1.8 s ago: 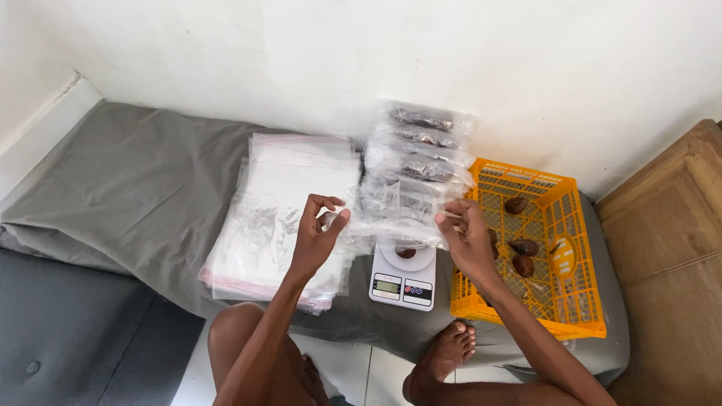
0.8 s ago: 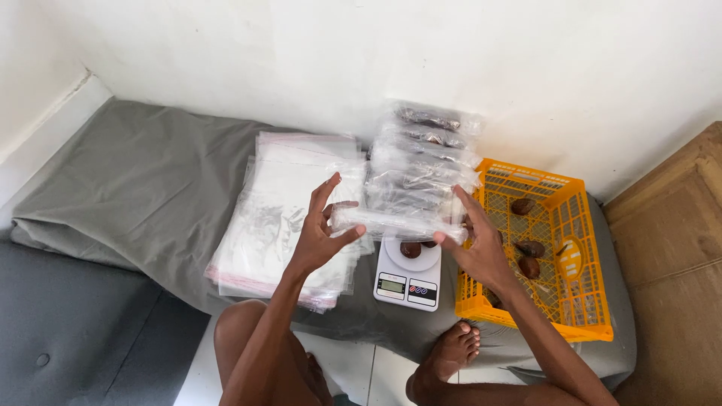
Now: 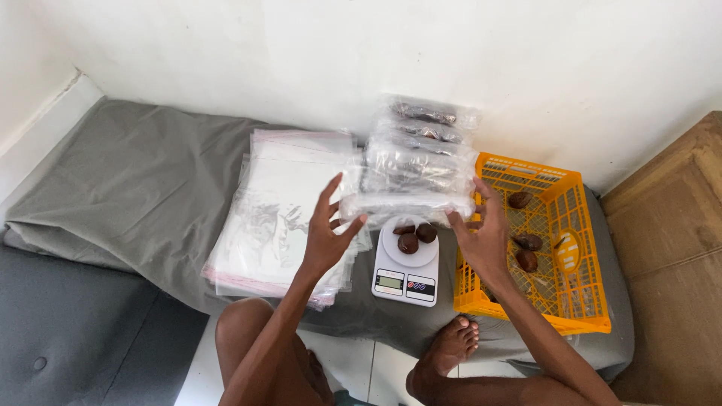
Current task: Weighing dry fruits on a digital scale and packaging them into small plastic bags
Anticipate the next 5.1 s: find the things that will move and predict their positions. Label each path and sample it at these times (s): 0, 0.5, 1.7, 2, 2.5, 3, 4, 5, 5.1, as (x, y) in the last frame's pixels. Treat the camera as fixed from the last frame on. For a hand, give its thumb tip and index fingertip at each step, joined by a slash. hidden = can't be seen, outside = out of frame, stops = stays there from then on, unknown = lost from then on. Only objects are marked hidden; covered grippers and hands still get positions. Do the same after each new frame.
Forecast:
clear plastic bag: (406, 203) (408, 195) (400, 219) (403, 221) (409, 221) (408, 211) (394, 215) (364, 187) (359, 187)
left hand: (365, 218)/(342, 176) (359, 204)/(341, 189) (339, 205)/(342, 209) (338, 200)/(343, 204) (362, 223)/(355, 225) (373, 222)/(358, 225) (352, 216)/(339, 205) (319, 202)/(322, 201) (321, 201)/(321, 199)
right hand: (452, 211)/(477, 180) (458, 207)/(469, 187) (450, 219)/(445, 214) (449, 213)/(446, 211) (435, 233)/(449, 221) (452, 210)/(459, 199) (426, 234)/(440, 213) (412, 248)/(412, 235) (401, 270)/(397, 256)

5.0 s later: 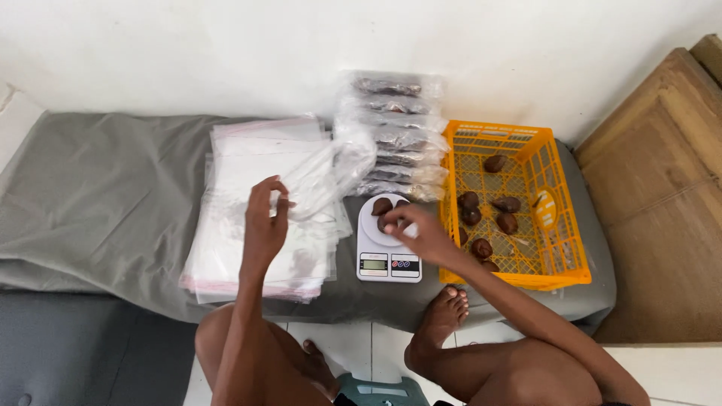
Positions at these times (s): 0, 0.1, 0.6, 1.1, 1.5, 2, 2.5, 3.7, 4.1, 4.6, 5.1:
clear plastic bag: (327, 175) (322, 175) (319, 195) (318, 194) (316, 196) (339, 201) (341, 211) (306, 222) (310, 216) (315, 218) (322, 217)
brown dry fruit: (385, 224) (385, 224) (385, 224) (381, 222) (373, 230) (312, 227) (315, 223) (281, 229) (284, 223) (292, 229) (299, 230)
brown dry fruit: (381, 206) (381, 206) (381, 206) (381, 206) (381, 206) hidden hidden (380, 206) (374, 212) (324, 223) (323, 223)
left hand: (282, 197)/(285, 195) (285, 196)/(284, 194) (286, 211)/(294, 208) (306, 224)/(291, 196) (302, 229)/(289, 198) (318, 242)/(313, 201) (322, 241)/(314, 199) (291, 243)/(284, 202) (294, 240)/(285, 197) (307, 244)/(294, 200) (313, 246)/(307, 202)
right hand: (387, 229)/(386, 216) (379, 253)/(374, 240) (397, 226)/(390, 214) (392, 233)/(385, 214) (378, 241)/(378, 219) (326, 239)/(321, 209) (329, 233)/(320, 207) (395, 215)/(385, 196) (386, 214)/(376, 203) (321, 233)/(329, 217) (319, 233)/(331, 218)

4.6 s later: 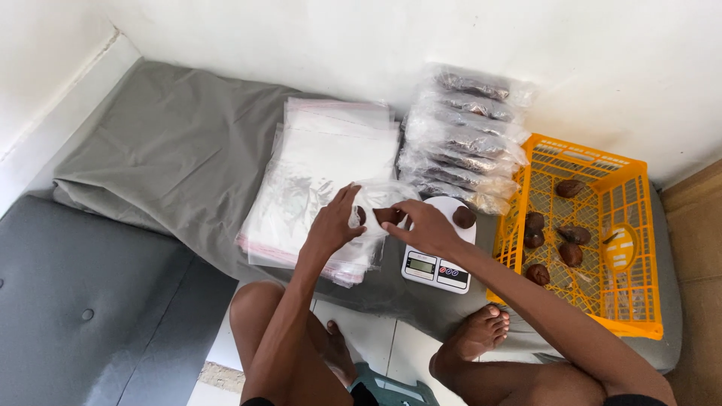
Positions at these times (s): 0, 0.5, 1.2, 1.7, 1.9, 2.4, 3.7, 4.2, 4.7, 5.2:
clear plastic bag: (378, 209) (385, 209) (376, 212) (371, 220) (371, 220) (373, 219) (364, 221) (374, 208) (386, 212) (387, 218)
brown dry fruit: (360, 215) (369, 218) hidden hidden hidden hidden hidden (340, 200) (349, 218) (356, 225)
brown dry fruit: (388, 215) (384, 215) (368, 212) (358, 225) (357, 226) (358, 225) (354, 226) (366, 207) (378, 225) (380, 232)
brown dry fruit: (464, 217) (464, 217) (464, 217) (466, 217) (466, 218) (429, 239) (377, 225) (399, 211) (409, 224) (404, 229)
left hand: (364, 232)/(361, 187) (372, 236)/(375, 191) (360, 232)/(361, 188) (345, 240)/(346, 200) (345, 241)/(346, 200) (345, 240)/(347, 199) (346, 222)/(333, 210) (326, 194)/(323, 195) (343, 205)/(336, 202) (363, 209)/(352, 205)
right hand: (384, 226)/(393, 210) (379, 224)/(392, 212) (389, 219)/(388, 214) (483, 218)/(476, 206) (469, 237)/(472, 211) (428, 252)/(430, 230) (390, 225)/(400, 218) (425, 204)/(428, 198) (430, 207)/(430, 203) (418, 209)/(421, 211)

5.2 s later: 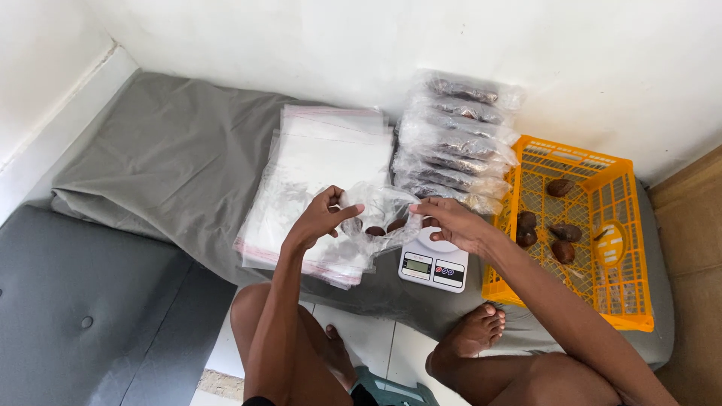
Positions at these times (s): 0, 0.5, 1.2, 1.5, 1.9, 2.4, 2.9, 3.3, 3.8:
clear plastic bag: (381, 218) (384, 216) (385, 214) (387, 206) (387, 213) (393, 208) (394, 207) (390, 218) (381, 203)
brown dry fruit: (351, 226) (356, 227) (351, 226) (351, 211) (352, 229) (356, 226) (356, 220) (355, 236) (343, 208)
brown dry fruit: (375, 232) (377, 233) (378, 226) (378, 212) (380, 237) (383, 227) (380, 222) (384, 243) (370, 213)
brown dry fruit: (397, 227) (398, 228) (406, 226) (405, 207) (406, 237) (410, 228) (404, 217) (408, 242) (396, 212)
left hand: (358, 209)/(347, 206) (364, 209)/(355, 202) (332, 201)/(330, 195) (334, 198)/(334, 198) (342, 198)/(343, 200) (351, 197)/(347, 196) (353, 195)/(348, 192) (340, 201)/(337, 194) (323, 192)/(324, 190)
right hand: (411, 208)/(414, 210) (412, 213)/(420, 208) (448, 206)/(454, 200) (446, 202)/(450, 193) (441, 202)/(443, 201) (440, 185)/(448, 196) (438, 194)/(445, 194) (444, 201)/(457, 197) (444, 201)/(453, 193)

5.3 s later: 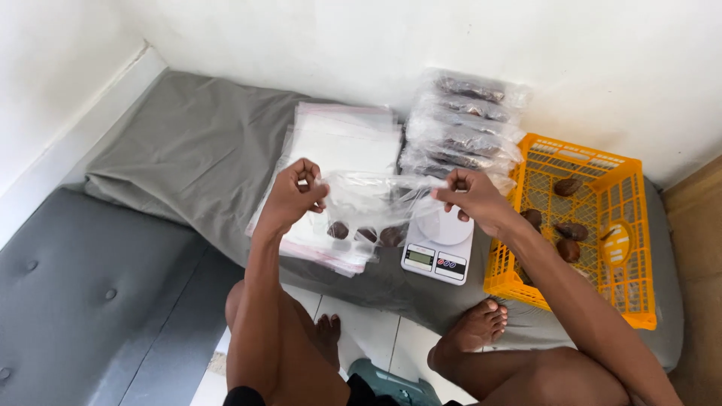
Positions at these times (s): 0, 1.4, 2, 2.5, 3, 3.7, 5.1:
clear plastic bag: (375, 208) (345, 190) (351, 192) (341, 182) (347, 188) (352, 182) (334, 157)
brown dry fruit: (337, 230) (308, 217) (319, 215) (304, 207) (312, 203) (315, 204) (302, 161)
brown dry fruit: (365, 236) (337, 213) (346, 220) (332, 209) (341, 200) (341, 201) (330, 158)
brown dry fruit: (390, 237) (357, 214) (371, 224) (356, 212) (363, 201) (363, 198) (350, 159)
left hand: (330, 188)/(319, 180) (299, 167)/(292, 164) (270, 165)/(268, 159) (272, 160)/(273, 147) (286, 177)/(281, 173) (284, 160)/(286, 164) (263, 137)/(261, 135)
right hand: (433, 191)/(445, 191) (403, 181)/(410, 181) (432, 173)/(435, 155) (422, 165)/(424, 154) (419, 181)/(425, 177) (430, 165)/(433, 159) (427, 110)/(423, 115)

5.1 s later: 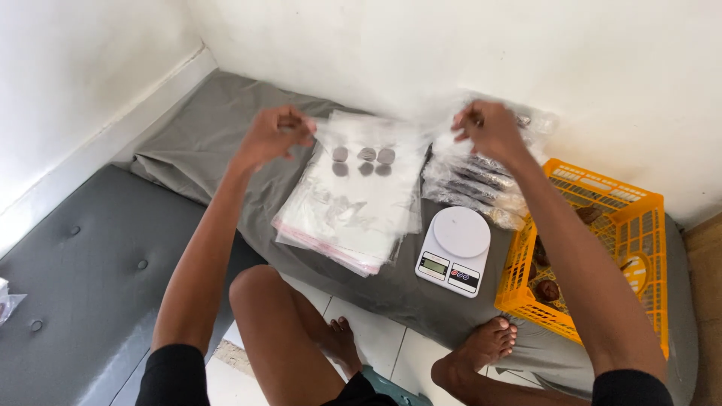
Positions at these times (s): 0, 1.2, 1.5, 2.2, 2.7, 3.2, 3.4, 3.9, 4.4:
clear plastic bag: (372, 152) (365, 219) (366, 227) (364, 218) (364, 214) (366, 216) (367, 217) (366, 222) (366, 225)
brown dry fruit: (341, 155) (339, 164) (339, 164) (339, 164) (339, 164) (340, 160) (340, 160) (339, 165) (337, 170)
brown dry fruit: (367, 155) (363, 167) (363, 167) (363, 167) (362, 164) (363, 166) stops
brown dry fruit: (386, 157) (384, 181) (383, 196) (383, 171) (383, 164) (384, 166) stops
left hand: (314, 126)/(310, 126) (338, 200)/(332, 198) (360, 197)/(356, 196) (362, 217)/(367, 191) (362, 217)/(366, 178) (340, 161)/(342, 152) (336, 164)/(337, 156) (335, 170)/(339, 154) (335, 179)/(337, 164)
right hand: (462, 119)/(457, 124) (394, 208)/(396, 201) (381, 203)/(386, 206) (381, 190)/(386, 189) (381, 191)/(385, 170) (392, 167)/(394, 155) (390, 167)/(391, 150) (386, 170)/(386, 160) (389, 178)/(388, 164)

